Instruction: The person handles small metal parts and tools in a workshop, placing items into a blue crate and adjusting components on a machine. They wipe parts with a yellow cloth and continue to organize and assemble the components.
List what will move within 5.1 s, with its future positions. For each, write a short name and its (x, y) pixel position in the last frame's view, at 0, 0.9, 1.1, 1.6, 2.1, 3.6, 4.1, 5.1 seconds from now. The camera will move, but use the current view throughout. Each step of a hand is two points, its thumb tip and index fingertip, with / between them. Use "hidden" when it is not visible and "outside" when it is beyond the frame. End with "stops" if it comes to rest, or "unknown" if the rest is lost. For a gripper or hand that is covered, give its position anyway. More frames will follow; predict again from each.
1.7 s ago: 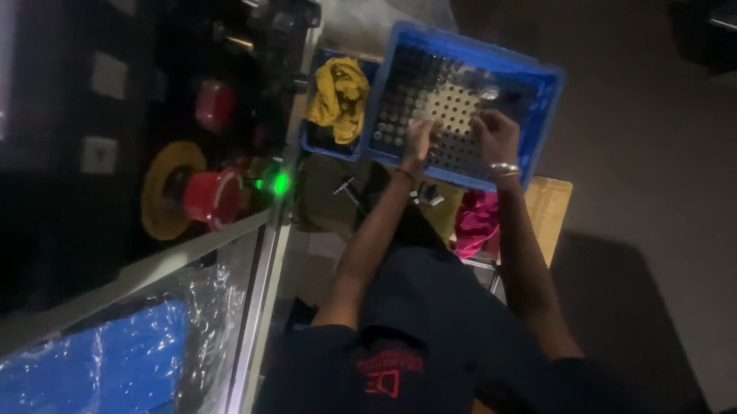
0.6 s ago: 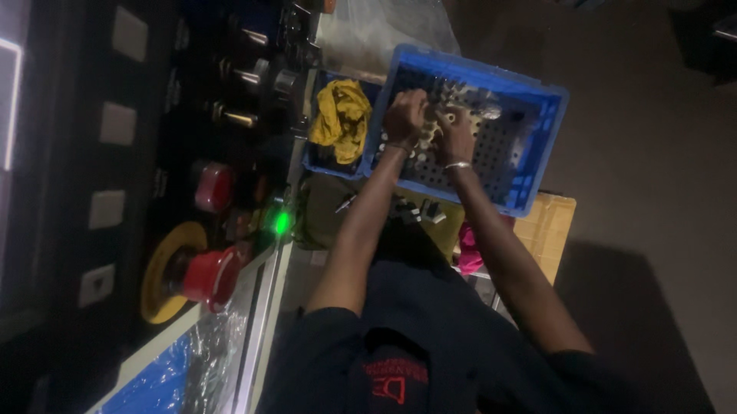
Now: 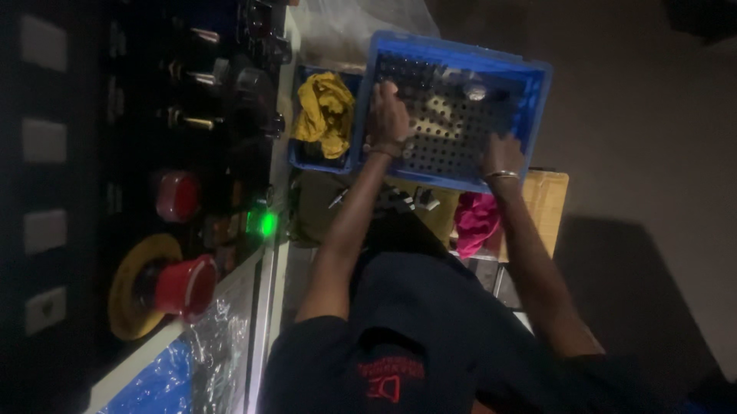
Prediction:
small metal pin: hidden (473, 154) (460, 132) (453, 125) (398, 77) hidden hidden hidden
small metal pin: hidden hidden hidden hidden hidden hidden (439, 136) (441, 111)
left hand: (396, 100)/(393, 89) (403, 95)/(403, 83) (402, 94)/(397, 91) (400, 98)/(399, 97) (405, 134)/(388, 107) (408, 136)/(399, 124) (425, 119)/(444, 121) (411, 109)/(417, 113)
right hand: (484, 149)/(492, 137) (469, 146)/(471, 144) (457, 134)/(467, 126) (445, 129)/(452, 121) (395, 86)/(399, 76) (489, 125)/(491, 112) (445, 138)/(440, 126) (438, 106)/(445, 109)

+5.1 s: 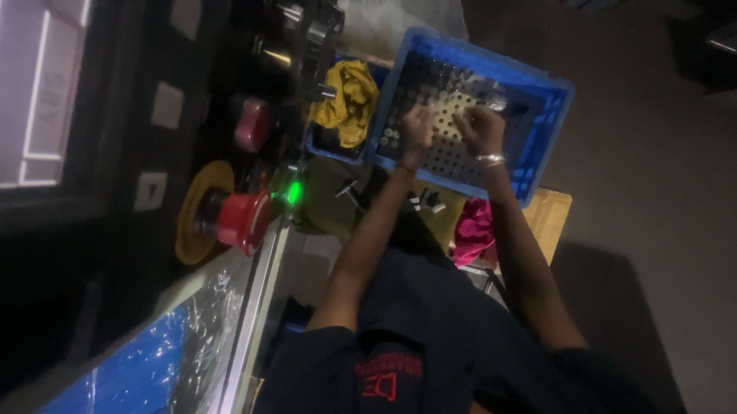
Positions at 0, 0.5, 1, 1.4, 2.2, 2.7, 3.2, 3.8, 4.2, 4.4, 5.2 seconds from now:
small metal pin: (459, 118) (427, 73) hidden hidden hidden hidden hidden hidden hidden hidden hidden
left hand: (430, 112)/(435, 116) (410, 121)/(411, 118) (397, 110)/(404, 103) (409, 101)/(421, 95) (399, 104)/(402, 111) (398, 113)/(399, 114) (394, 111)/(401, 97) (419, 70)/(420, 76) (430, 74)/(432, 70) (431, 78)/(433, 70) (428, 85)/(425, 66)
right hand: (458, 113)/(463, 117) (427, 75)/(429, 73) (423, 89)/(419, 77) (430, 111)/(428, 102) (418, 91)/(420, 84) (403, 86)/(397, 83) (412, 89)/(407, 82) (444, 76)/(451, 73) (442, 78)/(448, 71) (442, 76)/(443, 64) (430, 84)/(433, 71)

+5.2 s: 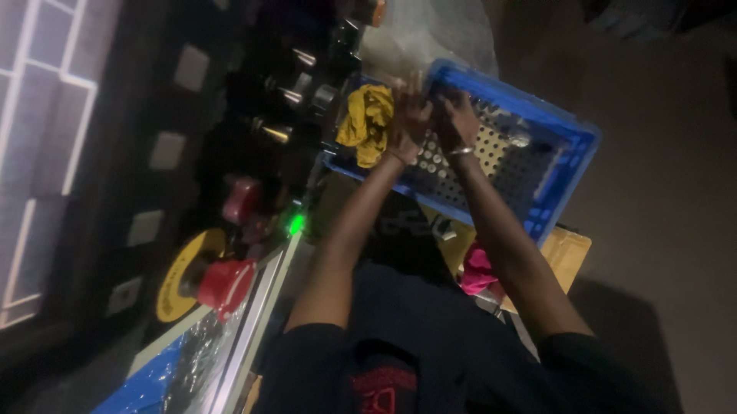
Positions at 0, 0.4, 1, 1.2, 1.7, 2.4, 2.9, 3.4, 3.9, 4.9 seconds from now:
small metal pin: hidden hidden hidden hidden hidden hidden (504, 187) (515, 199) (498, 202) (497, 205)
left hand: (434, 112)/(433, 94) (430, 109)/(431, 99) (424, 116)/(426, 98) (426, 114)/(427, 100) (427, 117)/(428, 93) (439, 127)/(441, 97) (488, 200)/(488, 206) (472, 150)/(465, 157) (451, 95)/(456, 83) (450, 99)/(448, 92)
right hand: (437, 112)/(441, 99) (457, 94)/(452, 87) (433, 90)/(434, 89) (432, 89)/(440, 80) (447, 118)/(438, 99) (497, 201)/(512, 187) (505, 186)/(512, 182) (517, 196)/(520, 196) (499, 200)/(504, 199) (495, 201)/(503, 202)

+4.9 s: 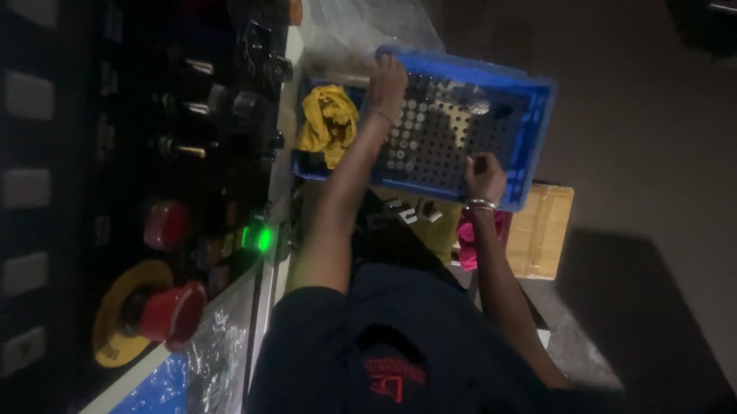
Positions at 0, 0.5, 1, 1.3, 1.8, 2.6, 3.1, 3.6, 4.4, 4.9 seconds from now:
small metal pin: (472, 161) (472, 162) (472, 165) (472, 163) (471, 162) (466, 153) (464, 151) (401, 50) hidden hidden
left hand: (399, 74)/(396, 67) (396, 75)/(398, 70) (397, 77)/(401, 73) (394, 87)/(398, 74) (387, 71)/(389, 68) (384, 83)/(379, 68) (386, 84)/(381, 77) (387, 120)/(377, 86) (396, 125)/(380, 94) (240, 282)/(207, 308)
right hand: (470, 158)/(477, 157) (469, 159)/(476, 159) (468, 161)/(475, 161) (468, 160)/(476, 161) (468, 159)/(476, 162) (464, 149)/(473, 153) (461, 146)/(472, 144) (393, 55)/(396, 48) (400, 73)/(396, 68) (391, 173)/(393, 168)

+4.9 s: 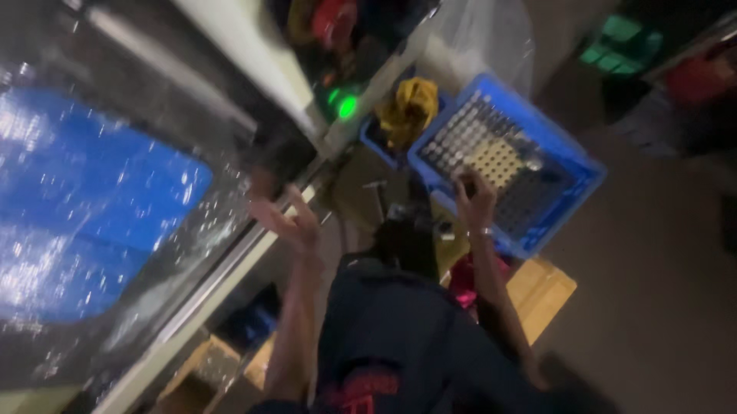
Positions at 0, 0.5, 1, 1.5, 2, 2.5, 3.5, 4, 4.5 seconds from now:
sliding machine door with blue window: (98, 201) (98, 201) outside outside outside outside outside stops
shiny machined metal shaft: hidden hidden hidden hidden hidden hidden (145, 78) (167, 97) (92, 155)
left hand: (289, 182)/(252, 185) (244, 57)/(249, 32) (228, 59)/(234, 59) (199, 83)/(198, 77) (183, 96)/(182, 96) (154, 138)/(145, 132) (189, 125)/(182, 118) (171, 86)/(175, 79) (102, 138)/(107, 134)
right hand: (456, 178)/(459, 174) (327, 95)/(348, 69) (358, 51)/(370, 32) (412, 31)/(436, 10) (432, 18)/(454, 1) outside (478, 37)/(488, 28) (486, 64)/(484, 53) (444, 125)/(438, 118)

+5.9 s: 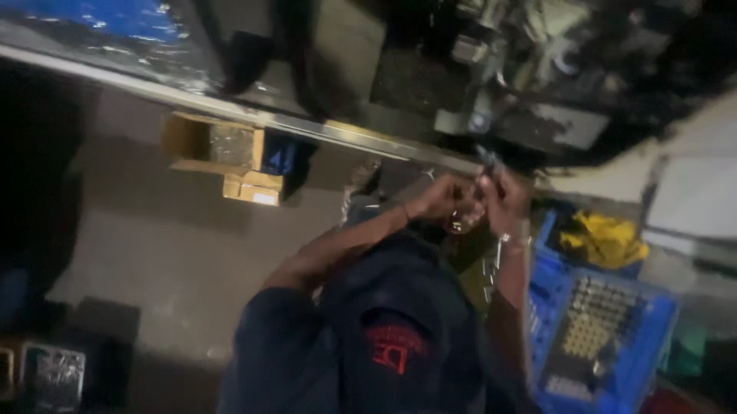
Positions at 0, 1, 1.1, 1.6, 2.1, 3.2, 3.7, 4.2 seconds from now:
sliding machine door with blue window: (104, 23) (104, 23) (104, 23) (104, 23) (104, 23) (104, 23) (104, 23) outside
shiny machined metal shaft: (491, 164) (487, 208) (488, 210) hidden hidden hidden hidden hidden
dull metal shaft blank: (459, 215) (454, 8) (451, 6) outside hidden outside hidden hidden
left hand: (477, 206)/(480, 205) (479, 9)/(478, 9) (477, 7)/(477, 7) outside outside outside outside outside
right hand: (485, 179)/(487, 172) (486, 206)/(492, 193) (488, 206)/(494, 195) (579, 235)/(609, 240) (625, 251)/(665, 297) (619, 241)/(651, 290) (632, 254)/(662, 281) (592, 252)/(609, 247)

